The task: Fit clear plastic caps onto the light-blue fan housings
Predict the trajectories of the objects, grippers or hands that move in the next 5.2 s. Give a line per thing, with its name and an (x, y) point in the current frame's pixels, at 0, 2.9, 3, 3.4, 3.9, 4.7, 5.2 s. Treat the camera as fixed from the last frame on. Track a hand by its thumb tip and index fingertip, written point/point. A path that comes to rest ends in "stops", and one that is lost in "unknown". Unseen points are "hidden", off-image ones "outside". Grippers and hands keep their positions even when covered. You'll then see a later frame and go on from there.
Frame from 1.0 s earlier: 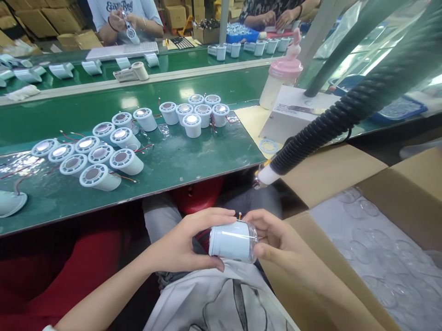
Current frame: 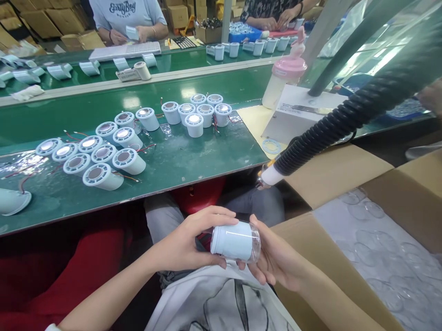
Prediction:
light-blue fan housing: (232, 241) (193, 75) stops
light-blue fan housing: (148, 119) (148, 119) (148, 119) (147, 138) (189, 225) (214, 230) (221, 230)
clear plastic cap: (249, 244) (194, 80) stops
right hand: (246, 212)/(239, 262) (358, 254)/(344, 234) (355, 262)/(333, 239) unknown

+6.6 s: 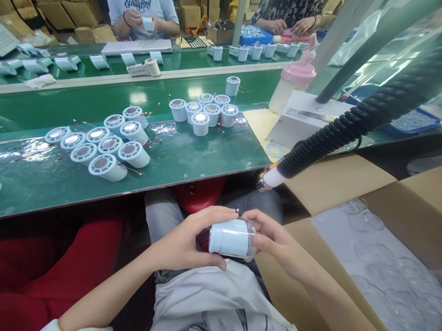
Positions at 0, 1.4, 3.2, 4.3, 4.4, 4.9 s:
light-blue fan housing: (229, 238) (232, 234) (191, 74) (212, 72) stops
light-blue fan housing: (178, 109) (178, 109) (178, 109) (195, 193) (203, 212) (215, 237)
clear plastic cap: (247, 241) (247, 236) (192, 79) (212, 76) stops
clear plastic cap: hidden hidden hidden (243, 226) (239, 220) (242, 217)
left hand: (224, 273)/(239, 217) (230, 261)/(232, 210) (199, 78)/(196, 75) (192, 164)/(206, 184) (206, 185)/(216, 205) (226, 226)/(228, 226)
right hand: (249, 233)/(241, 223) (244, 256)/(239, 235) unknown

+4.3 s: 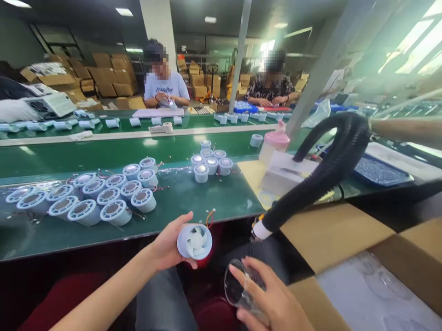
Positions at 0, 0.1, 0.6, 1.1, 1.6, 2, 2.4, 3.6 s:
light-blue fan housing: (195, 242) (202, 264) (212, 299) (222, 287) (229, 286) (231, 297) (232, 303) (232, 307)
clear plastic cap: (242, 285) (237, 276) (240, 273) (237, 292) (241, 289) (243, 300) (245, 306) (247, 311)
left hand: (194, 213)/(206, 233) (206, 234)/(215, 257) (224, 285)/(227, 285) (231, 323)/(233, 268) (232, 314)/(233, 262) outside/(237, 267) outside/(237, 271) outside/(239, 277)
right hand: (242, 303)/(227, 270) (239, 294)/(223, 263) (239, 286)/(232, 273) (238, 280)/(246, 303) (245, 312)/(238, 283) (247, 330)/(243, 283) (250, 324)/(243, 283) (248, 272)/(237, 329)

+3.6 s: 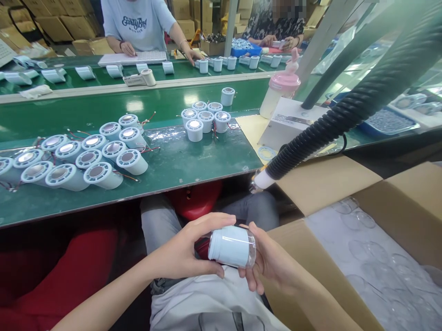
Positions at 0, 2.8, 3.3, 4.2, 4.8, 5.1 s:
light-blue fan housing: (230, 246) (192, 85) stops
light-blue fan housing: (194, 130) (204, 216) (220, 231) (227, 238) (230, 241) (229, 243)
clear plastic cap: (247, 249) (192, 90) stops
clear plastic cap: hidden hidden (239, 235) (241, 239) (245, 243) (245, 245)
left hand: (224, 279)/(236, 222) (206, 189)/(214, 203) (231, 247)/(228, 219) (229, 267)/(230, 215) (227, 271)/(232, 218) (226, 276)/(233, 221)

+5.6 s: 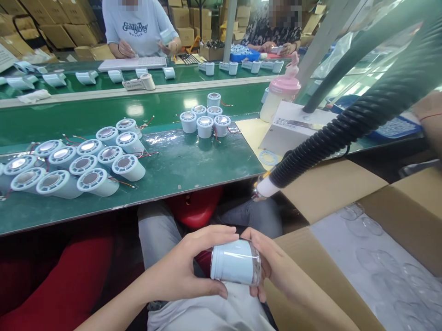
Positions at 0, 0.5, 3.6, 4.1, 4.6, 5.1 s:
light-blue fan housing: (233, 262) (231, 261) (204, 80) stops
light-blue fan housing: (188, 121) (188, 121) (182, 116) (177, 119) (202, 225) (220, 245)
clear plastic cap: (251, 265) (250, 264) (204, 85) stops
clear plastic cap: hidden hidden hidden hidden (279, 244) (246, 245)
left hand: (227, 300)/(238, 238) (227, 294)/(237, 236) (190, 120)/(180, 114) (182, 128)/(175, 119) (207, 194)/(213, 207) (231, 248)/(230, 236)
right hand: (247, 230)/(242, 250) (242, 228)/(225, 257) unknown

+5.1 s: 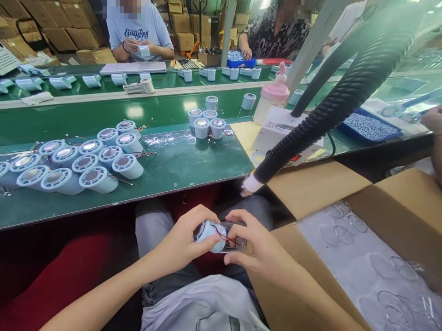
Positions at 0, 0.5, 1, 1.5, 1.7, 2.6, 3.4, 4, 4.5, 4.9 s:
light-blue fan housing: (211, 236) (223, 237) (221, 238) (222, 243) (222, 244) (225, 251) (224, 246) (224, 253) (226, 255) (228, 256)
clear plastic cap: (235, 237) (237, 239) (235, 239) (237, 245) (238, 245) (242, 252) (238, 247) (239, 255) (242, 256) (241, 259)
left hand: (220, 238)/(220, 228) (226, 262)/(229, 219) (222, 264)/(226, 215) (219, 278)/(229, 220) (219, 279)/(228, 220) (218, 287)/(233, 228) (221, 275)/(227, 218) (214, 287)/(228, 223) (211, 290)/(228, 230) (220, 286)/(230, 225)
right hand: (229, 248)/(231, 251) (240, 224)/(251, 241) (234, 259)/(233, 231) (235, 253)/(233, 229) (238, 247)/(234, 230) (236, 219)/(232, 253) (236, 264)/(230, 229) (245, 266)/(229, 260) (239, 281)/(232, 237) (241, 278)/(228, 241)

